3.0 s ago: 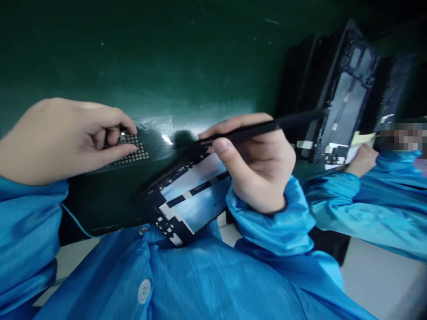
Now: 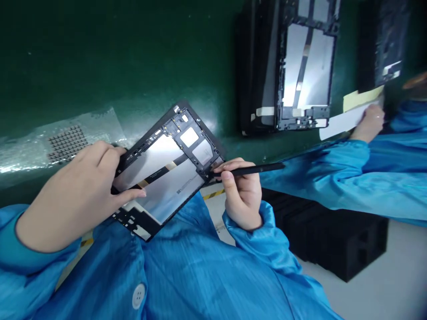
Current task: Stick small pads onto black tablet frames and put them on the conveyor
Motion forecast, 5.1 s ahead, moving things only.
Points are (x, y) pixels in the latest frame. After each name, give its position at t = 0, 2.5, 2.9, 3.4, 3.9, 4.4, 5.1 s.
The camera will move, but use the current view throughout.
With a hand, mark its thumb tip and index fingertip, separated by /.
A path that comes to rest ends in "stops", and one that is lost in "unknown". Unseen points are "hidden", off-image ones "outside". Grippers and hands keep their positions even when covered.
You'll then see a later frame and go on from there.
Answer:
black tweezers: (248, 170) (263, 155) (90, 115) (87, 118) (119, 187) (84, 117) (85, 120)
black tablet frame: (167, 172) outside outside hidden hidden hidden hidden
black tablet frame: hidden (153, 191) (141, 194) stops
left hand: (144, 189)/(128, 165) (113, 174)/(114, 156) (81, 148)/(79, 147) (84, 147)/(88, 145) (85, 143)/(87, 137) (87, 142)/(96, 141) (86, 138)/(97, 139)
right hand: (223, 171)/(223, 169) (222, 157)/(210, 141) (74, 136)/(82, 131) (76, 140)/(80, 138) (110, 193)/(98, 189) (85, 152)/(74, 144) (84, 152)/(83, 146)

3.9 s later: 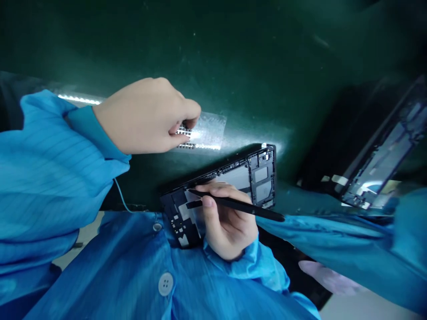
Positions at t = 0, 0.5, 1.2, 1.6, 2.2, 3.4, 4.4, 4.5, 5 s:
black tweezers: (237, 204) (249, 126) (258, 133) (249, 201) (237, 132) (287, 184) (240, 134) (240, 134) (293, 180)
left hand: (185, 133)/(175, 122) (188, 133)/(181, 130) (192, 130)/(182, 128) (211, 132)/(183, 128) (192, 132)/(181, 128) (182, 136)/(177, 117) (179, 138)/(178, 125) (176, 137)/(177, 125) (207, 148)/(181, 125)
right hand: (205, 198)/(208, 195) (205, 150)/(205, 140) (215, 154)/(215, 146) (211, 190)/(217, 186) (205, 145)/(203, 137) (248, 176)/(255, 169) (201, 147)/(203, 139) (200, 147)/(201, 141) (265, 171)/(272, 167)

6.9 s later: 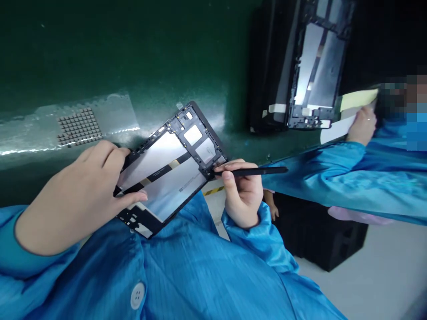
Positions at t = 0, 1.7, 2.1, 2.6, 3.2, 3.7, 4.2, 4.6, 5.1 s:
black tweezers: (252, 172) hidden hidden hidden (80, 62) (125, 164) (115, 120) (77, 69) (130, 141)
black tablet frame: (170, 169) outside outside outside hidden hidden hidden hidden hidden
black tablet frame: hidden hidden outside (143, 172) stops
left hand: (147, 198)/(121, 175) (21, 91)/(29, 85) outside (91, 132)/(94, 131) (84, 125)/(89, 128) (88, 124)/(91, 124) (91, 124)/(91, 122) (91, 118)/(90, 120) (89, 123)/(91, 122)

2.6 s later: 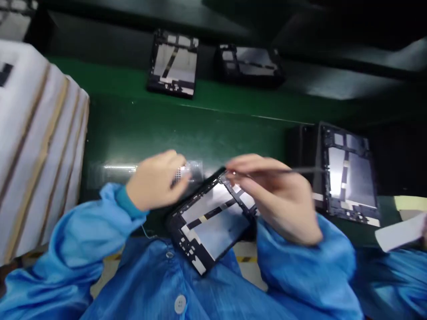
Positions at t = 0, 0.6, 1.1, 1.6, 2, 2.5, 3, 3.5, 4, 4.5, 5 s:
black tweezers: (277, 172) (197, 148) (210, 207) (216, 183) (199, 153) (220, 195) (218, 204) (198, 155) (244, 180) (237, 170) (199, 156)
left hand: (191, 182)/(187, 178) (173, 170)/(174, 171) (175, 170)/(174, 169) (177, 170)/(174, 168) (179, 167)/(174, 166) (176, 169)/(174, 168) (178, 168)/(174, 168) (176, 169)/(174, 166) (184, 164)/(173, 167) (183, 168)/(173, 168) (178, 168)/(175, 167)
right hand: (231, 178)/(230, 170) (182, 160)/(183, 158) (197, 211)/(196, 203) (191, 192)/(189, 185) (182, 165)/(186, 161) (205, 197)/(204, 191) (198, 204)/(194, 194) (182, 168)/(185, 163) (228, 180)/(229, 177) (208, 178)/(209, 173) (181, 169)/(185, 166)

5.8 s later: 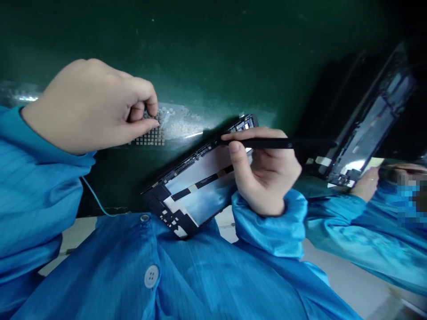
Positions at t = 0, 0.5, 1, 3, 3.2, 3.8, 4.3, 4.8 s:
black tweezers: (277, 143) (202, 95) (323, 163) hidden hidden outside (180, 78) (184, 78)
black tablet frame: hidden hidden hidden hidden hidden (202, 186) (191, 188) (191, 188)
left hand: (164, 115)/(145, 116) (158, 117)/(150, 117) (189, 162)/(149, 139) (141, 98)/(133, 106) unknown
right hand: (232, 142)/(234, 134) (162, 126)/(166, 119) (279, 163)/(278, 156) unknown

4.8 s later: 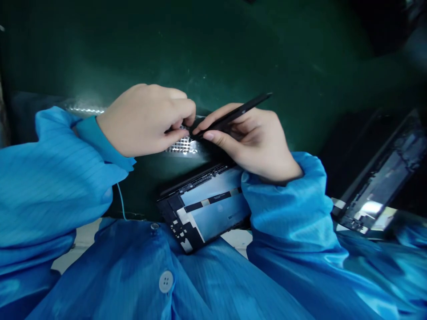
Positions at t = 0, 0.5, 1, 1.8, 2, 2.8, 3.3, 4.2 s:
black tweezers: (232, 116) (234, 206) (231, 128) (256, 190) (249, 199) (231, 121) (239, 124) (239, 138)
left hand: (180, 131)/(181, 127) (178, 128)/(170, 130) (177, 130)/(171, 130) (183, 132)/(172, 131) (182, 128)/(171, 128) (185, 133)/(169, 130) (186, 134)/(169, 130) (196, 138)/(170, 129)
right hand: (204, 136)/(201, 130) (199, 202)/(202, 196) (198, 151)/(199, 142) (223, 185)/(224, 177) (211, 193)/(215, 187) (193, 146)/(196, 134) (206, 147)/(209, 141) (208, 156)/(204, 149)

